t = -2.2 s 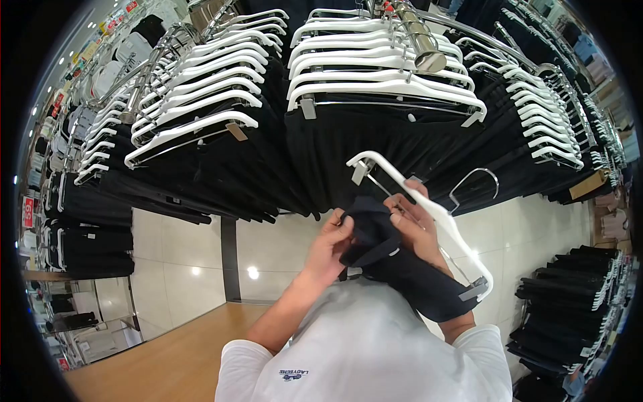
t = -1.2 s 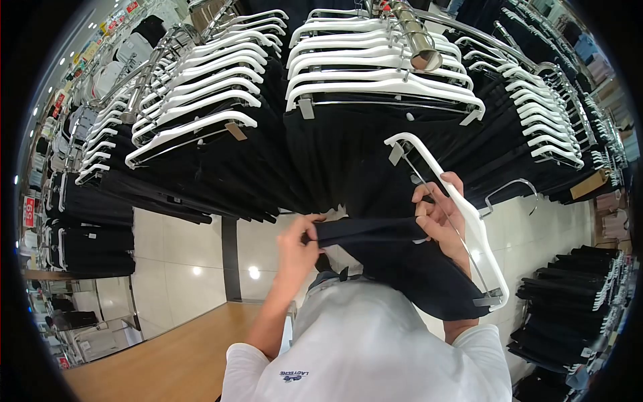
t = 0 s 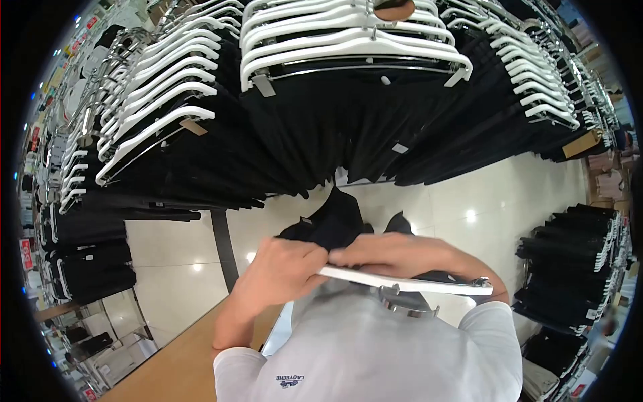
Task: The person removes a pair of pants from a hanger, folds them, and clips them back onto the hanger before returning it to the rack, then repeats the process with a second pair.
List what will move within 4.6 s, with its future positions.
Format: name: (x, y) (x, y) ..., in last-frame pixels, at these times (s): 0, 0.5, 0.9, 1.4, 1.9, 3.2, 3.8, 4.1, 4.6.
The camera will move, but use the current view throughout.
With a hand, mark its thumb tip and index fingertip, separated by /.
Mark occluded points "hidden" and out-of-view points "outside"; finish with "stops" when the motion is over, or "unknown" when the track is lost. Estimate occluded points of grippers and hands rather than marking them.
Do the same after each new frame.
navy pants on white clip hanger: (347, 236) (358, 253) (356, 256) (354, 258) (357, 253) (442, 207) (427, 203) (416, 191) (421, 188)
left hand: (320, 269)/(312, 265) (316, 298)/(289, 301) (313, 314)/(298, 308) (320, 326)/(305, 321) (333, 319)/(321, 314) (399, 193)/(372, 140) (364, 192)/(371, 198) (355, 207)/(364, 193) (342, 217)/(347, 203)
right hand: (370, 270)/(339, 253) (440, 296)/(415, 284) (439, 295)/(410, 289) (443, 300)/(411, 297) (441, 295)/(414, 292) (522, 234)/(527, 225) (547, 177)/(552, 171) (534, 162)/(536, 159) (519, 165)/(529, 156)

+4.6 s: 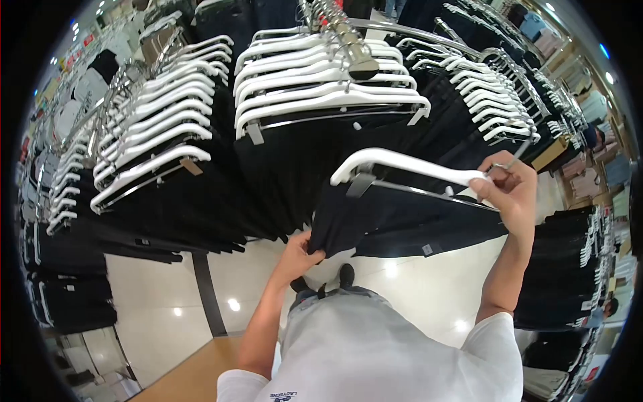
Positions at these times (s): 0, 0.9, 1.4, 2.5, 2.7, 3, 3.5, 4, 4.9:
navy pants on white clip hanger: (392, 216) (320, 189) (321, 180) (345, 182) stops
left hand: (324, 251)/(328, 238) (258, 217)/(263, 214) (273, 221)/(268, 217) (379, 237)/(359, 220) (382, 236)/(376, 224) (369, 224)/(367, 222) (364, 237)/(361, 226) (371, 231)/(369, 227) (279, 205)/(268, 198)
right hand: (472, 182)/(481, 173) (340, 125)/(356, 113) (413, 155)/(426, 144) (388, 223)/(381, 232) (392, 228)/(386, 239) (396, 229)/(386, 237) (402, 220)/(388, 223) (410, 222)/(418, 213) (408, 209)/(409, 205)

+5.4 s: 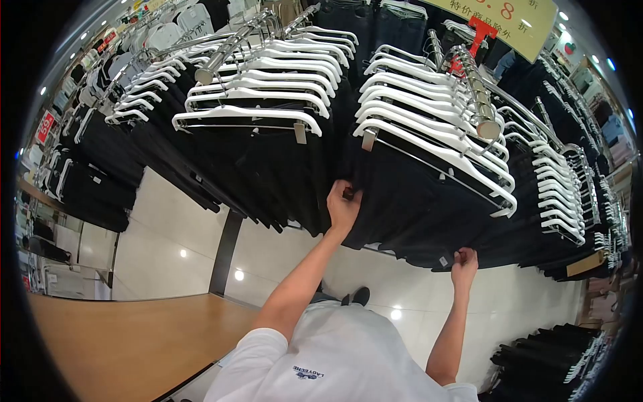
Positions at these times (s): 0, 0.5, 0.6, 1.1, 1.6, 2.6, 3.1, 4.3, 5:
navy pants on white clip hanger: (417, 209) (425, 211) (425, 212) (425, 214) (413, 206) (412, 208) (418, 207) (412, 206) (399, 207)
left hand: (359, 193)/(353, 184) (372, 203)/(372, 190) (372, 205)/(372, 190) (366, 208)/(365, 191) (348, 197)/(339, 188) (417, 262)/(423, 252) (383, 256)/(385, 248) (309, 258)/(310, 254) (260, 173)/(253, 167)
right hand: (457, 254)/(460, 252) (457, 253)/(457, 249) (456, 252)/(456, 248) (455, 252)/(454, 248) (449, 257)/(447, 254) (427, 272)/(426, 268) (467, 233)/(467, 233) (465, 222)/(466, 218) (352, 228)/(355, 227)

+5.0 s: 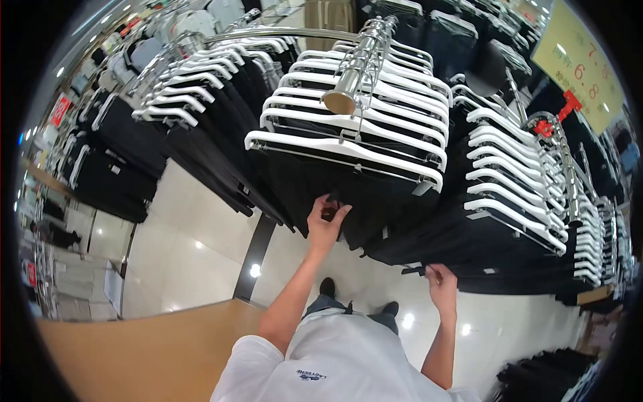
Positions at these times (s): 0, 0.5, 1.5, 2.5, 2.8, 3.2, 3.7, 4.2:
navy pants on white clip hanger: (477, 256) (491, 251) stops
black pants on white clip hanger: (342, 193) (340, 195) (326, 208) (333, 209) (332, 204) (325, 205) (352, 205) (346, 197)
black pants on white clip hanger: (350, 139) (350, 139) (350, 139) (337, 185) (340, 184) (342, 182) (360, 158) (357, 150)
left hand: (344, 207)/(335, 199) (313, 212)/(316, 209) (360, 273)/(349, 247) (352, 268)/(345, 252) (359, 266)/(351, 246) (355, 267)/(350, 254) (390, 284)/(387, 234) (355, 229)/(361, 216)
right hand: (431, 270)/(432, 268) (395, 223)/(398, 219) (350, 297)/(348, 285) (368, 276)/(363, 255) (382, 275)/(372, 261) (415, 208)/(424, 179) (402, 255)/(411, 228) (407, 204)/(414, 201)

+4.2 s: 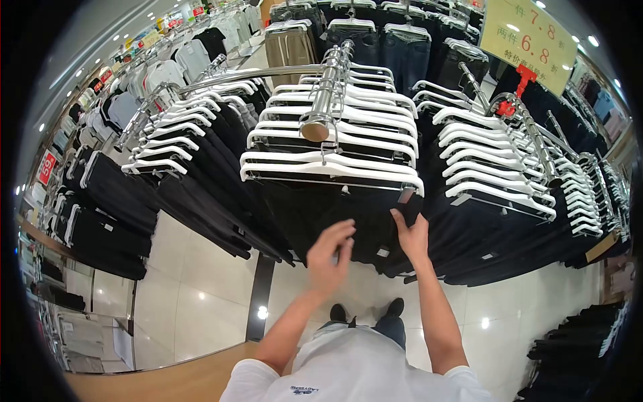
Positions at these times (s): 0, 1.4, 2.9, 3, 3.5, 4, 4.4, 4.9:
black pants on white clip hanger: (337, 216) (348, 220) (338, 224) (338, 225) (340, 224) (340, 223) (337, 223) (346, 228)
left hand: (351, 243)/(353, 229) (382, 293)/(372, 285) (381, 259)/(372, 260) (375, 257)/(369, 258) (375, 254)/(372, 255) (370, 252)/(366, 244) (377, 254)/(374, 249) (363, 278)/(360, 281)
right hand: (394, 212)/(399, 208) (393, 267)/(385, 267) (394, 264)/(391, 255) (403, 260)/(400, 248) (398, 251)/(394, 244) (407, 248)/(411, 235) (386, 262)/(383, 256) (389, 269)/(381, 260)

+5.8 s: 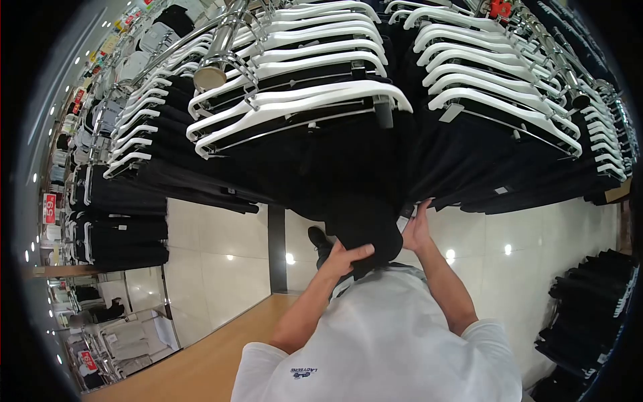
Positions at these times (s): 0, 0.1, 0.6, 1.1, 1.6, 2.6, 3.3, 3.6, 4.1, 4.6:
left hand: (368, 245)/(367, 223) (356, 226)/(360, 213) (324, 192)/(338, 191) (311, 213)/(349, 212) (358, 256)/(369, 238) (340, 223)/(352, 223) (352, 231)/(373, 227) (362, 231)/(365, 235) (372, 234)/(368, 241) (344, 228)/(354, 223)
right hand: (430, 199)/(387, 198) (416, 215)/(379, 217) (374, 227)/(358, 241) (398, 202)/(366, 211) (423, 185)/(390, 183) (395, 210)/(386, 202) (387, 208)/(385, 203) (382, 213)/(382, 209) (371, 248)/(372, 235) (403, 204)/(391, 205)

